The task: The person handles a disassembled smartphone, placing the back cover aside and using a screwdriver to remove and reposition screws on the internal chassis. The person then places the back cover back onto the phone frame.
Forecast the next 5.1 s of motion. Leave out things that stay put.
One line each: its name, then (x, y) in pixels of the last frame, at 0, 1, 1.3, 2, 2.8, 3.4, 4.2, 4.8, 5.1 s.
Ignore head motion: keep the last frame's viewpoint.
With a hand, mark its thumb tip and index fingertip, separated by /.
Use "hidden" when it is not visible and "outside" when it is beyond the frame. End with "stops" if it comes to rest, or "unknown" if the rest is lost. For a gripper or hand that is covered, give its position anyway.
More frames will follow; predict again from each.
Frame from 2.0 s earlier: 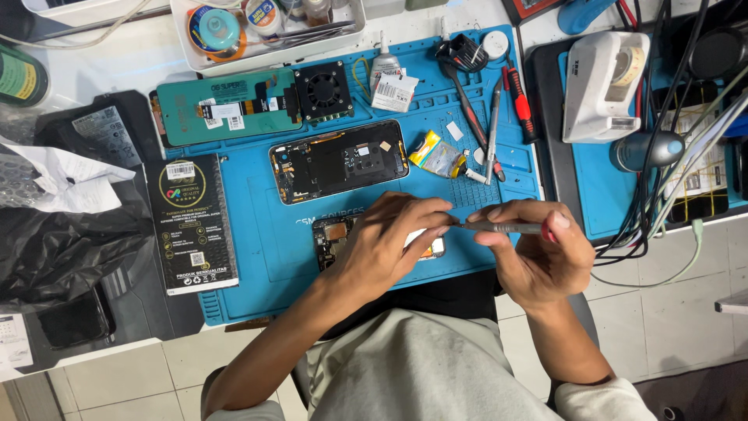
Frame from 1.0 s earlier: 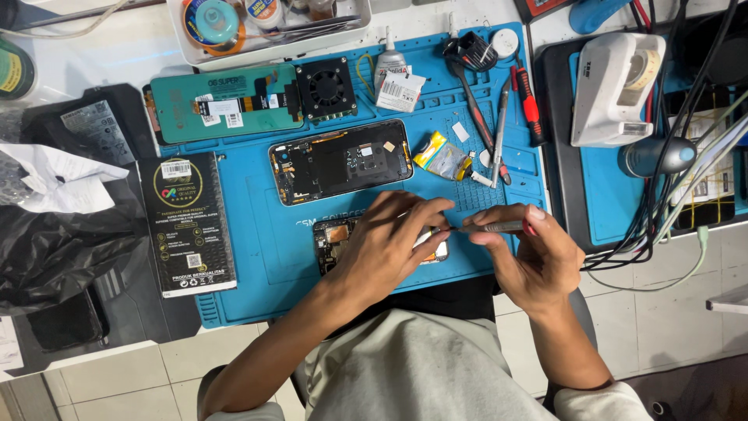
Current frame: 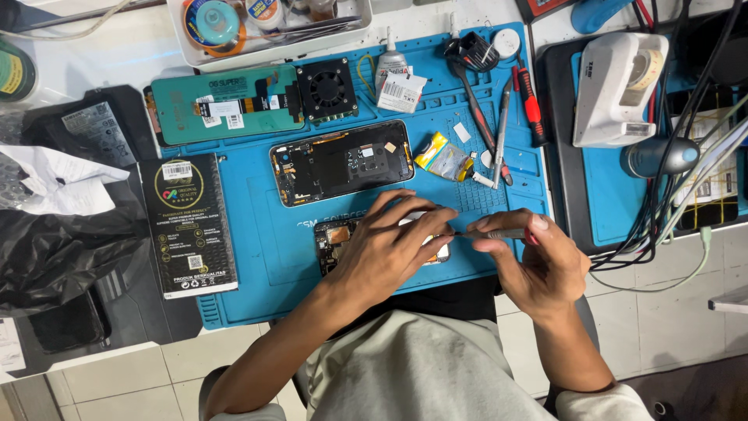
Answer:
silver precision screwdriver with red cap: (500, 234) (479, 227) (469, 226) (457, 233) (458, 236) (463, 234) (492, 227) (492, 236) (473, 237)
left hand: (449, 245)/(450, 214) (437, 245)/(449, 205) (429, 234)/(447, 194) (420, 234)/(444, 201) (351, 171)/(349, 160) (345, 168)/(342, 162) (443, 235)/(439, 217) (449, 245)/(451, 223) (447, 243)/(456, 218)
right hand: (478, 239)/(531, 213) (472, 226)/(497, 206) (469, 224)/(485, 210) (469, 237)/(467, 230) (446, 246)/(461, 229) (449, 237)/(468, 219) (510, 217)/(529, 213) (512, 222)/(523, 214) (484, 230)/(491, 220)

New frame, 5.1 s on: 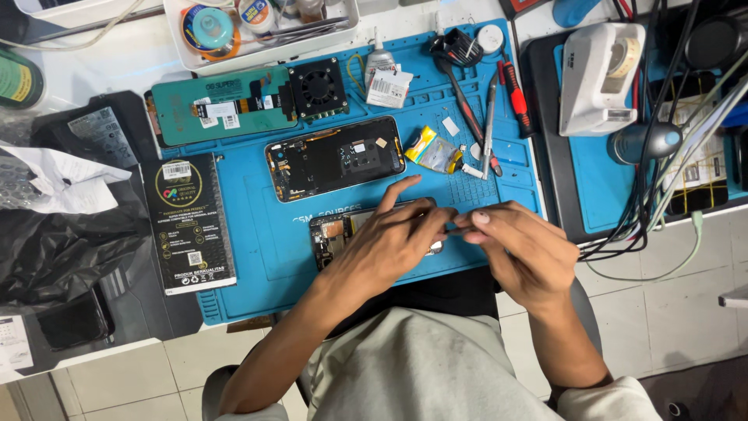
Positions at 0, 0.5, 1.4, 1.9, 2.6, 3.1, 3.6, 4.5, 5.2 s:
silver precision screwdriver with red cap: (464, 229) (457, 224) (453, 232) (449, 234) (452, 239) (448, 237) (517, 230) (480, 228) (455, 197)
left hand: (441, 238)/(449, 213) (426, 236)/(442, 210) (412, 230)/(432, 206) (346, 173)/(341, 147) (345, 172)/(340, 166) (355, 187)/(345, 183) (439, 238)/(443, 229) (439, 235)/(436, 227) (386, 199)/(380, 186)
right hand: (475, 222)/(480, 211) (463, 223)/(467, 212) (454, 233)/(456, 223) (448, 249)/(453, 237) (440, 251)/(456, 237) (448, 240)/(454, 234) (537, 231)/(564, 210) (493, 217)/(503, 211) (459, 193)/(462, 176)

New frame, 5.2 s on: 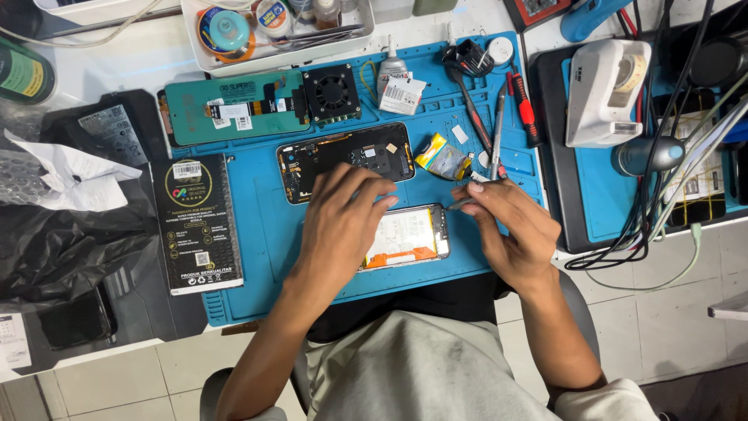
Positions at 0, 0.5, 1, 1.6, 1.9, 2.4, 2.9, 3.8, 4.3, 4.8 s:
silver precision screwdriver with red cap: (464, 202) (460, 208) (457, 212) (460, 210) (453, 215) (451, 217) (454, 214) (507, 226) (500, 227) (495, 226)
left hand: (394, 204)/(389, 190) (348, 176)/(342, 161) (357, 175)/(353, 164) (358, 173)/(351, 172) (351, 169)/(348, 169) (365, 191)/(357, 186) (403, 213)/(406, 201) (450, 229)/(442, 225) (450, 232)/(442, 228) (446, 232)/(440, 231)
right hand: (467, 199)/(472, 183) (471, 204)/(470, 192) (474, 209)/(467, 197) (446, 208)/(468, 181) (438, 225)/(457, 204) (435, 218)/(455, 196) (445, 211)/(459, 198) (531, 226)/(549, 211) (523, 226)/(535, 211) (506, 216)/(533, 199)

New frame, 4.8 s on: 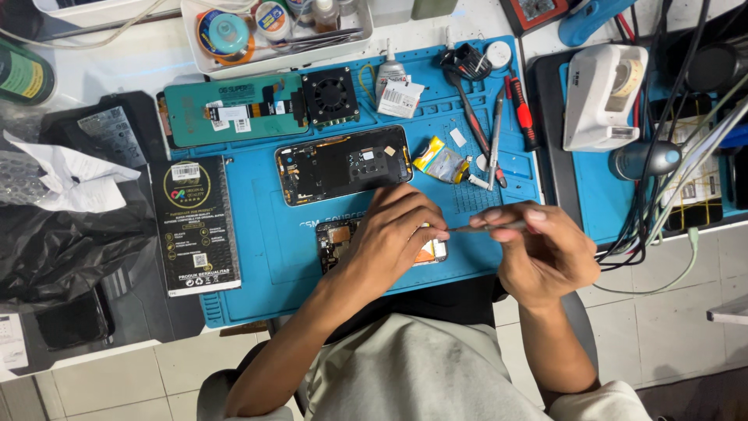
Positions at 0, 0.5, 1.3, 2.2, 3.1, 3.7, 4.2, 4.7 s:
silver precision screwdriver with red cap: (491, 227) (465, 229) (444, 238) (447, 241) (484, 224) (503, 229) (499, 225) (465, 217)
left hand: (443, 233)/(437, 232) (428, 240)/(436, 232) (324, 164)/(324, 155) (349, 172)/(343, 168) (431, 225)/(425, 208) (438, 227)/(430, 210) (435, 225)/(424, 212) (432, 220)/(431, 208)
right hand: (502, 218)/(528, 201) (468, 224)/(479, 209) (435, 250)/(446, 232) (437, 258)/(454, 237) (491, 223)/(510, 201) (523, 233)/(557, 213) (511, 231)/(548, 207) (477, 205)/(485, 196)

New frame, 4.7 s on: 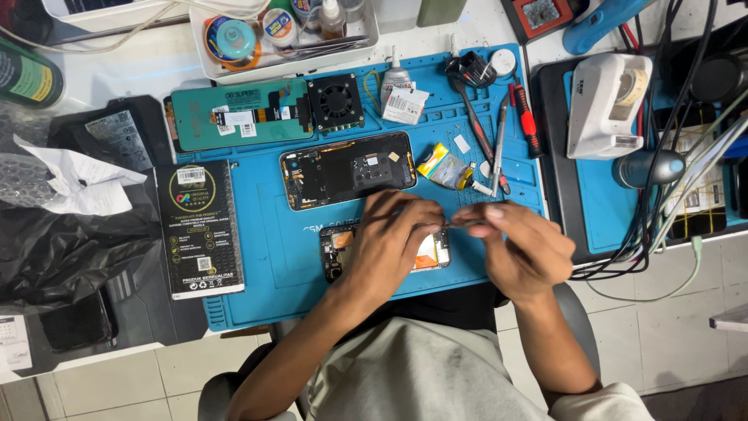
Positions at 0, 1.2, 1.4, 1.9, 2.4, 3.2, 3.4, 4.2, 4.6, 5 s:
silver precision screwdriver with red cap: (470, 223) (447, 218) (448, 216) (449, 217) (448, 220) (445, 216) (448, 214) (508, 232) (498, 238) (482, 247)
left hand: (436, 226)/(435, 213) (398, 210)/(406, 190) (356, 187)/(369, 171) (363, 178)/(361, 175) (358, 175)/(351, 171) (419, 210)/(421, 208) (423, 218)/(421, 214) (450, 235)/(447, 229) (454, 245)/(449, 242) (442, 257)/(450, 254)
right hand: (481, 211)/(490, 203) (442, 220)/(448, 199) (440, 219)/(447, 204) (452, 220)/(456, 206) (438, 226)/(452, 209) (444, 214)/(450, 204) (448, 213)/(456, 198) (530, 228)/(556, 214) (524, 226)/(534, 216) (497, 236)/(504, 222)

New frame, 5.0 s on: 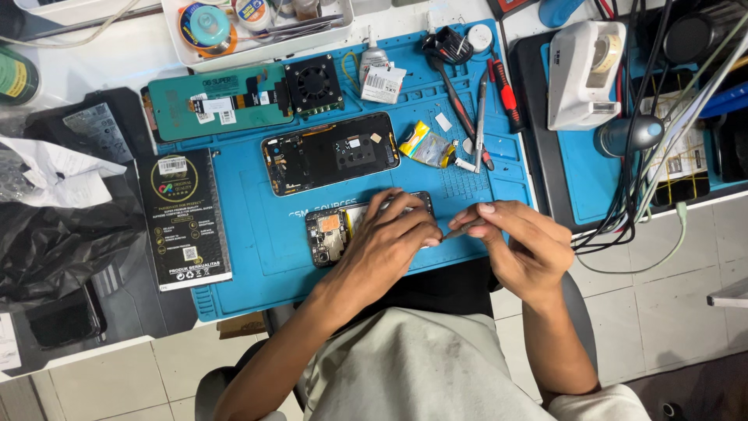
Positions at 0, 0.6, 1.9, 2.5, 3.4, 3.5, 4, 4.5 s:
silver precision screwdriver with red cap: (463, 228) (451, 237) (448, 243) (448, 241) (454, 242) (454, 240) (489, 242) (481, 239)
left hand: (427, 243)/(434, 239) (409, 241)/(427, 230) (335, 151)/(331, 147) (344, 162)/(339, 158) (405, 212)/(399, 208) (422, 238)/(418, 228) (435, 242)/(430, 234) (436, 247)/(433, 236)
right hand: (477, 217)/(482, 201) (465, 230)/(459, 220) (453, 245)/(455, 239) (449, 247)/(455, 236) (446, 249)/(460, 231) (462, 236)/(464, 227) (516, 239)/(539, 225) (511, 232)/(521, 224)

